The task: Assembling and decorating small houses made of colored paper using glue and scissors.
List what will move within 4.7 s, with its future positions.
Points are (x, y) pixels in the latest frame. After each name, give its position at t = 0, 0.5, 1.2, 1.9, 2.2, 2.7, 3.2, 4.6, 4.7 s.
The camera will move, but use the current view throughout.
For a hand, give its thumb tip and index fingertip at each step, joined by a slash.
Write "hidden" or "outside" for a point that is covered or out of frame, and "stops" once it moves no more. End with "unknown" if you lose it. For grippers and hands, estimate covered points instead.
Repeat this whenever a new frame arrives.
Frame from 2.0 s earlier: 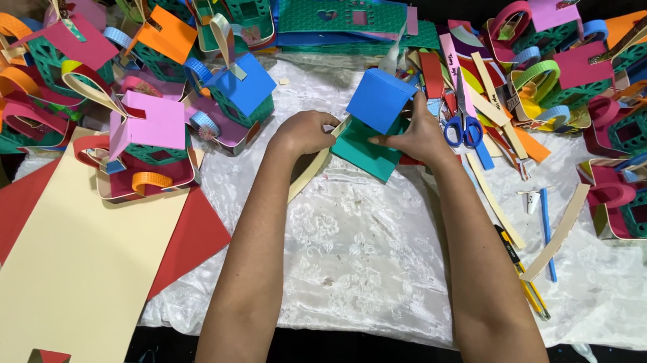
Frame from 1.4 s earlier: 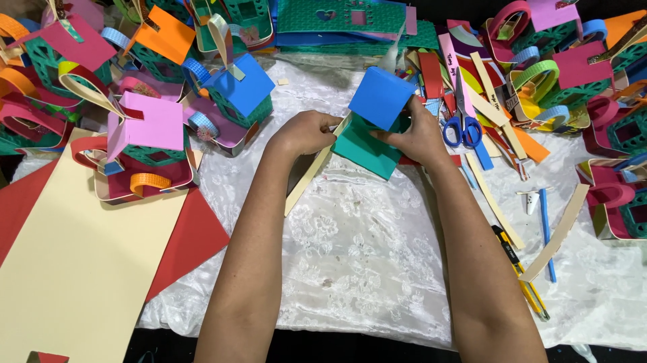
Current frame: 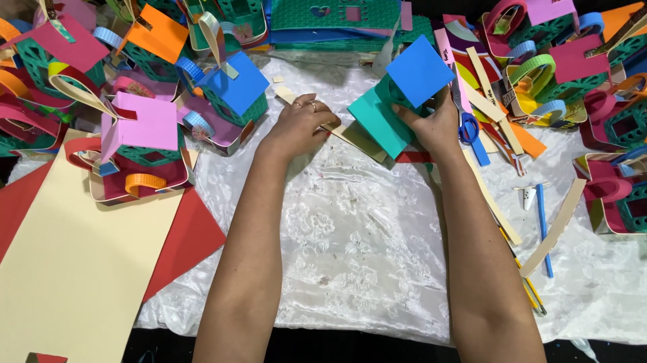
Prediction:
teal paper house with blue roof: (403, 95) (421, 88) (400, 103) (391, 105) (390, 107) (374, 112) stops
long cream paper strip: (332, 126) (313, 101) (339, 117) (331, 104) (312, 111) (319, 108) (319, 160) (312, 167) (307, 167)
left hand: (324, 134)/(336, 122) (337, 103)/(335, 101) (323, 116)/(326, 116) (317, 117)/(311, 114) (301, 125)/(293, 120) (304, 115)/(300, 102) (330, 136)/(338, 122) (335, 132)/(342, 118) (338, 130)/(345, 115)
right hand: (394, 107)/(428, 80) (409, 100)/(444, 73) (394, 116)/(427, 76) (386, 120)/(415, 80) (384, 119)/(414, 78) (370, 128)/(395, 95) stops

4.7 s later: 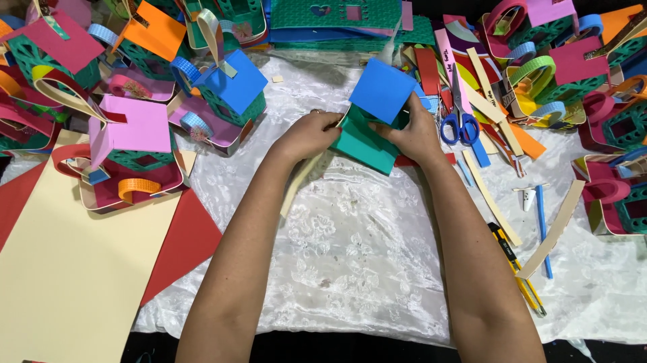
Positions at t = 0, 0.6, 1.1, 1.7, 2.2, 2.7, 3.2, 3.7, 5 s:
teal paper house with blue roof: (375, 114) (375, 111) (369, 114) (374, 96) (366, 99) (366, 115) (362, 103) (362, 89) (361, 72)
long cream paper strip: (307, 167) (313, 162) (304, 143) (289, 150) (288, 142) (288, 141) (292, 142) (291, 138) (305, 143)
small white glue bottle with long nozzle: (386, 52) (386, 52) (386, 52) (386, 52) (386, 52) (386, 52) (385, 53) (405, 43) (438, 48)
left hand: (339, 130)/(346, 115) (339, 120)/(351, 114) (312, 113)/(322, 97) (340, 124)/(335, 104) (319, 97)/(316, 81) (318, 100)/(312, 83) (323, 92)/(316, 87) (316, 84)/(312, 84) (311, 95)/(310, 85)
right hand: (369, 125)/(394, 93) (369, 125)/(395, 89) (362, 127)/(388, 90) (364, 115)/(405, 79) (415, 98)/(414, 80) (401, 103)/(400, 92) (380, 70)/(399, 50) (393, 60)/(401, 43) (428, 61)/(434, 54)

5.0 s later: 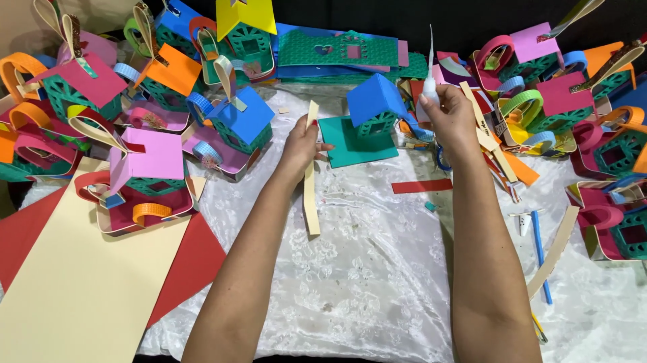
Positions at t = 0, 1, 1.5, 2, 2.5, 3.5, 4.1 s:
long cream paper strip: (309, 169) (309, 174) (294, 182) (299, 180) stops
small white glue bottle with long nozzle: (430, 89) (396, 104) (385, 137) (387, 139) (376, 140) stops
left hand: (315, 125)/(315, 115) (325, 130)/(329, 124) (314, 147)/(324, 136) (317, 148)/(325, 137) (316, 150)/(324, 138) stops
right hand: (423, 96)/(429, 89) (390, 105)/(394, 100) (386, 144)/(387, 126) (390, 138)/(386, 123) (385, 137)/(379, 126) stops

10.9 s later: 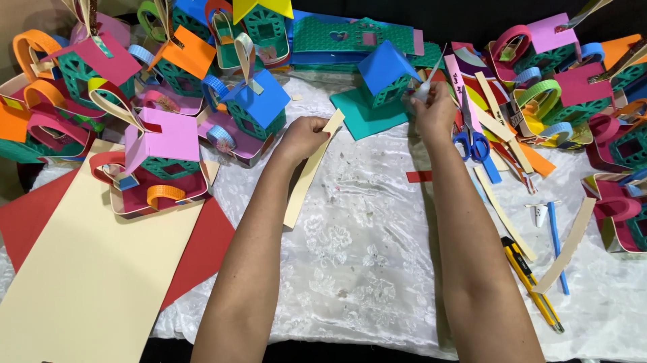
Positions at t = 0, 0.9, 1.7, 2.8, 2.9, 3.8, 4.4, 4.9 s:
teal paper house with blue roof: (381, 88) (381, 88) (374, 115) stops
long cream paper strip: (309, 168) (310, 167) (306, 167) (322, 174) stops
left hand: (329, 137)/(335, 125) (327, 135)/(335, 123) (320, 128)/(326, 120) (332, 133)/(320, 135) (331, 133)/(321, 135) (333, 134)/(325, 139) (333, 135)/(325, 138) (333, 134)/(336, 141)
right hand: (412, 101)/(426, 87) (385, 100)/(411, 92) (375, 122)/(399, 93) (374, 123)/(397, 90) (373, 123)/(397, 91) stops

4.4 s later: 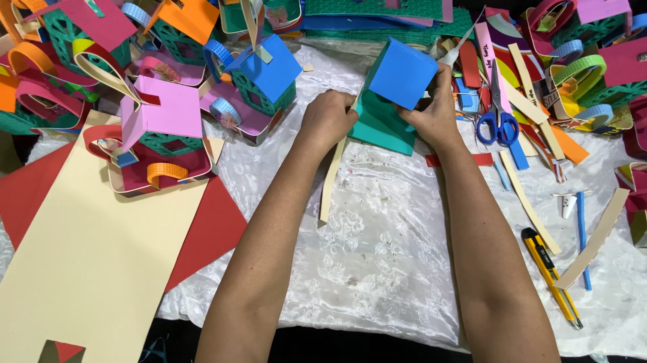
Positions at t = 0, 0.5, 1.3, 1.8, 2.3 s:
left hand: (347, 114)/(339, 117) (348, 114)/(351, 122) (351, 114)/(344, 122) (350, 115)/(342, 122) (358, 113)/(370, 104)

